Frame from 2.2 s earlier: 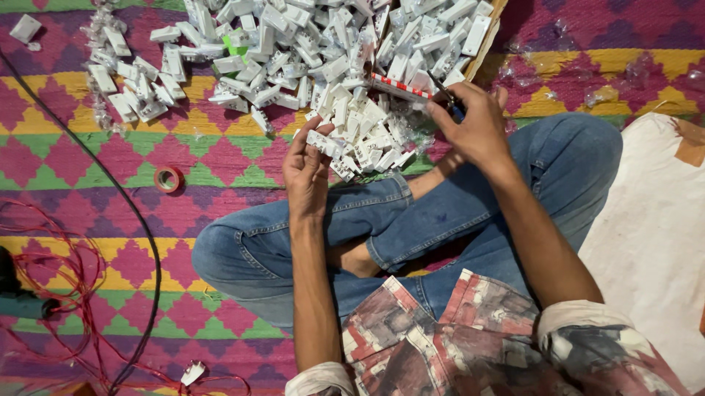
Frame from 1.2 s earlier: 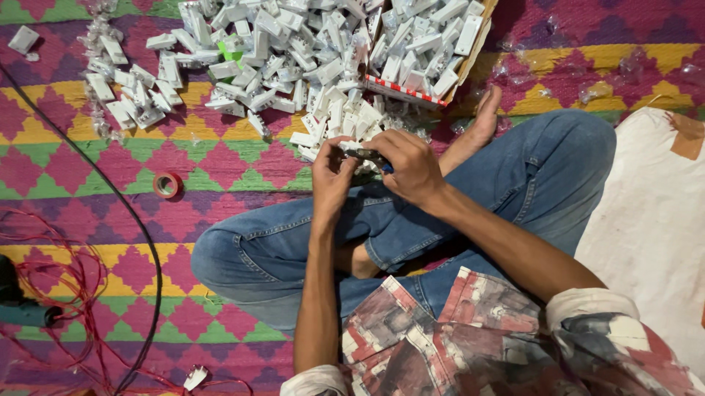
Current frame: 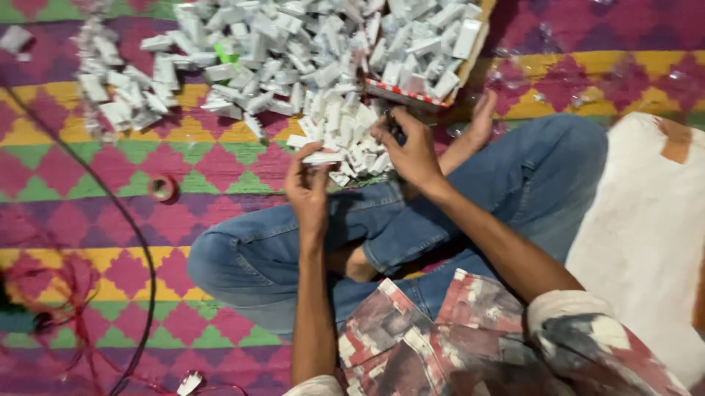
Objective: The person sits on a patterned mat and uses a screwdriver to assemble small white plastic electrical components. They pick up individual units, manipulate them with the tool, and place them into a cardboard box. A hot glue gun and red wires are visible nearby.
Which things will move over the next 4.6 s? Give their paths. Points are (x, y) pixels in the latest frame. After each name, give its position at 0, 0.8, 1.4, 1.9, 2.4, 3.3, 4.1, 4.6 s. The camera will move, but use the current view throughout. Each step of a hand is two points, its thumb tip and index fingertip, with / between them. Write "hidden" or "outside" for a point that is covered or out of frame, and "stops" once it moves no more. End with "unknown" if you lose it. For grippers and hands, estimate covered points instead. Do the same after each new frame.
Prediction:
blue-handled pliers: (395, 132) (409, 146) (383, 178) (396, 157) (388, 169) (393, 159) (381, 163) (392, 154)
small white plastic switch: (324, 158) (337, 164) (359, 167) (368, 168) (369, 166) (366, 165) (353, 175) (362, 175)
left hand: (328, 163)/(318, 147) (345, 169)/(335, 154) (357, 167)/(354, 156) (373, 175)/(363, 148) (367, 173)/(365, 162) (360, 161)/(368, 155) (343, 157)/(355, 164) (356, 163)/(358, 153)
right hand: (379, 131)/(386, 124) (380, 153)/(382, 132) (371, 187)/(362, 157) (373, 166)/(379, 149) (380, 172)/(389, 169) (381, 167)/(384, 165) (370, 170)/(366, 179) (381, 161)/(378, 166)

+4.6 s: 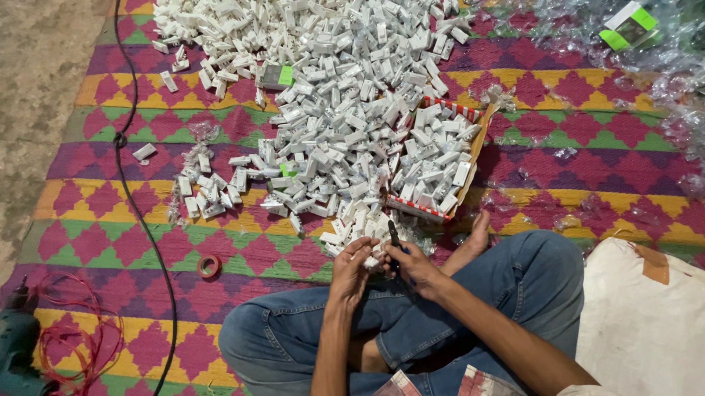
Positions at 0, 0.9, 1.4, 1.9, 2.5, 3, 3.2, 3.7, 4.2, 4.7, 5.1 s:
blue-handled pliers: (397, 242) (399, 237) (456, 191) (461, 208) (443, 214) (413, 232) (415, 230) (397, 239) (382, 235) stops
small white plastic switch: (371, 257) (330, 244) hidden hidden hidden hidden hidden hidden hidden hidden hidden
small white plastic switch: hidden hidden hidden hidden hidden hidden (350, 191) (347, 236) (353, 250) stops
left hand: (367, 246)/(369, 239) (335, 243)/(333, 240) (345, 241)/(340, 222) (325, 239)/(327, 238) (343, 231)/(337, 231) (353, 199)/(347, 190) (351, 200)/(346, 193) (339, 235)/(347, 232) (362, 258)/(353, 236) (355, 262)/(355, 237) (345, 269)/(358, 235)
right hand: (387, 247)/(384, 251) (390, 241)/(391, 240) (445, 191)/(439, 193) (462, 190)/(457, 189) (430, 212)/(434, 198) (406, 237)/(395, 235) (410, 240)/(403, 226) (420, 262)/(393, 221) (401, 255)/(376, 229) (397, 255)/(376, 231) (398, 265)/(375, 235)

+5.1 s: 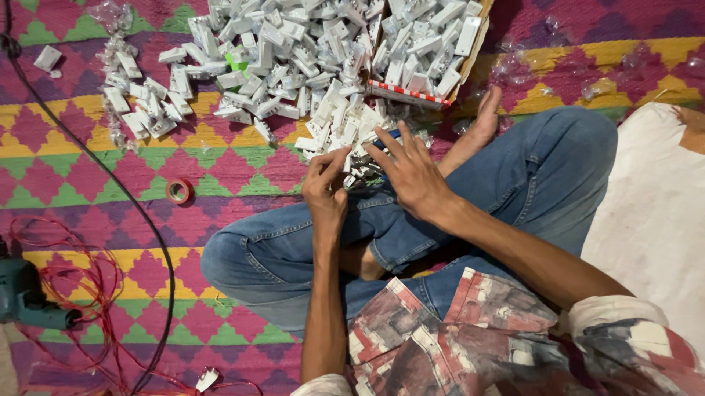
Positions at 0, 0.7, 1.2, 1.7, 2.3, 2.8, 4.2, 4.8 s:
blue-handled pliers: (377, 148) (381, 175) (386, 168) (375, 163) (369, 162) (372, 160) (369, 163) (372, 155)
small white plastic switch: (347, 162) (353, 166) (339, 175) (322, 164) stops
left hand: (336, 185)/(346, 147) (349, 190)/(358, 147) (345, 177)/(335, 165) (322, 163)/(315, 156) (337, 169)/(319, 164) (336, 169)/(319, 164) (324, 164)/(315, 148) (323, 166)/(325, 153)
right hand: (398, 175)/(368, 143) (404, 196)/(386, 164) (386, 177)/(384, 153) (401, 188)/(373, 145) (391, 175)/(365, 141) (392, 171)/(367, 139) (396, 175)/(373, 142) (389, 172)/(362, 145)

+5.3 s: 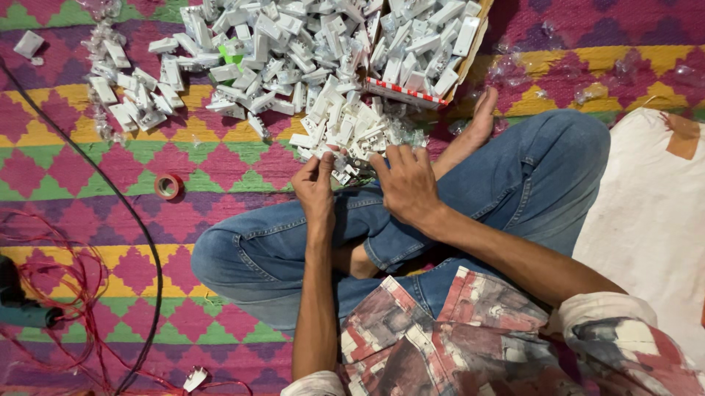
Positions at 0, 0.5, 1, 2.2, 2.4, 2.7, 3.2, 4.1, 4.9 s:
blue-handled pliers: (377, 163) (380, 166) (385, 154) (382, 176) (378, 180) (378, 158) (378, 155) (393, 141) (395, 143)
small white plastic switch: (328, 153) (330, 161) (355, 166) (352, 180) (349, 181) (350, 159) (356, 157) (332, 167) (353, 162)
left hand: (328, 153)/(334, 148) (315, 152)/(326, 149) (358, 172)/(354, 156) (338, 155)/(356, 170) (336, 156)/(352, 168) (337, 156)/(347, 156) (350, 159)/(354, 153) (304, 152)/(341, 162) (333, 152)/(359, 143)
right hand: (387, 179)/(376, 158) (366, 175)/(372, 155) (367, 163)/(368, 154) (366, 181)/(366, 164) (368, 183)/(365, 167) (363, 170)/(361, 165) (364, 165)/(367, 157) (379, 148)/(384, 131) (380, 150)/(391, 135)

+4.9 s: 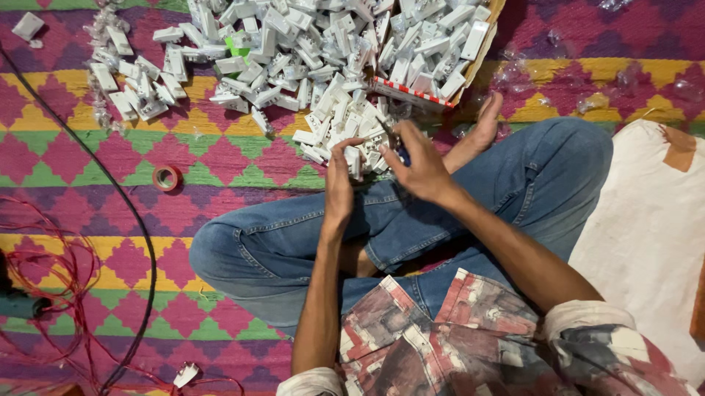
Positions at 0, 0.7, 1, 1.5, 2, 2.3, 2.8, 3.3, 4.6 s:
blue-handled pliers: (395, 143) (383, 154) (373, 163) (394, 136) (388, 143) (393, 140) (385, 150) (394, 141) (419, 130)
small white plastic switch: (352, 161) (361, 164) (359, 163) (365, 156) (362, 156) (368, 153) (366, 159) (350, 163) (336, 181)
left hand: (333, 150)/(359, 143) (367, 169)/(357, 135) (367, 171)/(356, 132) (364, 161)/(362, 143) (365, 160)/(361, 143) (361, 155)/(362, 143) (370, 155)/(367, 145) (332, 148)/(351, 151) (315, 151)/(336, 152)
right hand: (380, 149)/(391, 135) (380, 162)/(378, 140) (380, 165)/(376, 147) (381, 144)/(381, 148) (374, 153)/(374, 151) (380, 148)/(378, 154) (375, 158)/(374, 149) (382, 149)/(376, 151) (398, 131)/(405, 127)

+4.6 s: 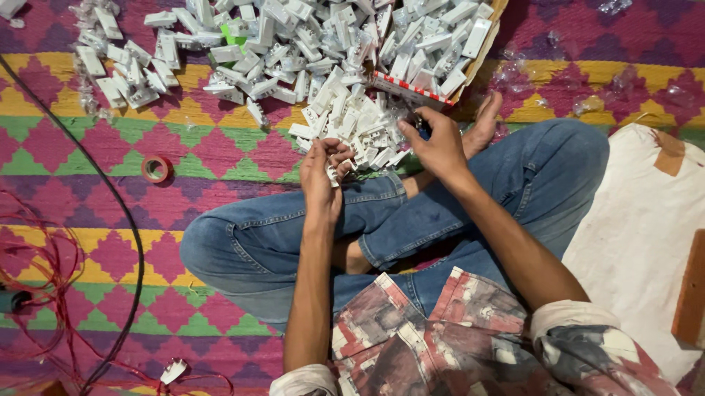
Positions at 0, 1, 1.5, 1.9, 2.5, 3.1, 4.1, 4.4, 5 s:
blue-handled pliers: (420, 124) (384, 154) (395, 146) (414, 135) (387, 147) (405, 132) (404, 114) (399, 116) (397, 127)
small white plastic switch: (333, 173) (358, 177) (359, 181) (351, 173) (351, 158) hidden hidden hidden hidden
small white plastic switch: hidden hidden hidden hidden hidden hidden hidden (353, 95) (356, 116)
left hand: (313, 141)/(334, 143) (356, 147)/(370, 141) (366, 154)/(371, 144) (326, 142)/(362, 143) (335, 155)/(335, 120) (300, 148)/(303, 146) (364, 103)/(350, 95) (363, 98)/(348, 89) (365, 125)/(345, 123)
right hand: (399, 124)/(406, 120) (376, 157)/(372, 137) (382, 149)/(388, 130) (390, 134)/(399, 115) (370, 162)/(370, 134) (396, 145)/(385, 122) (408, 146)/(410, 98) (402, 148)/(400, 105) (397, 148)/(393, 106)

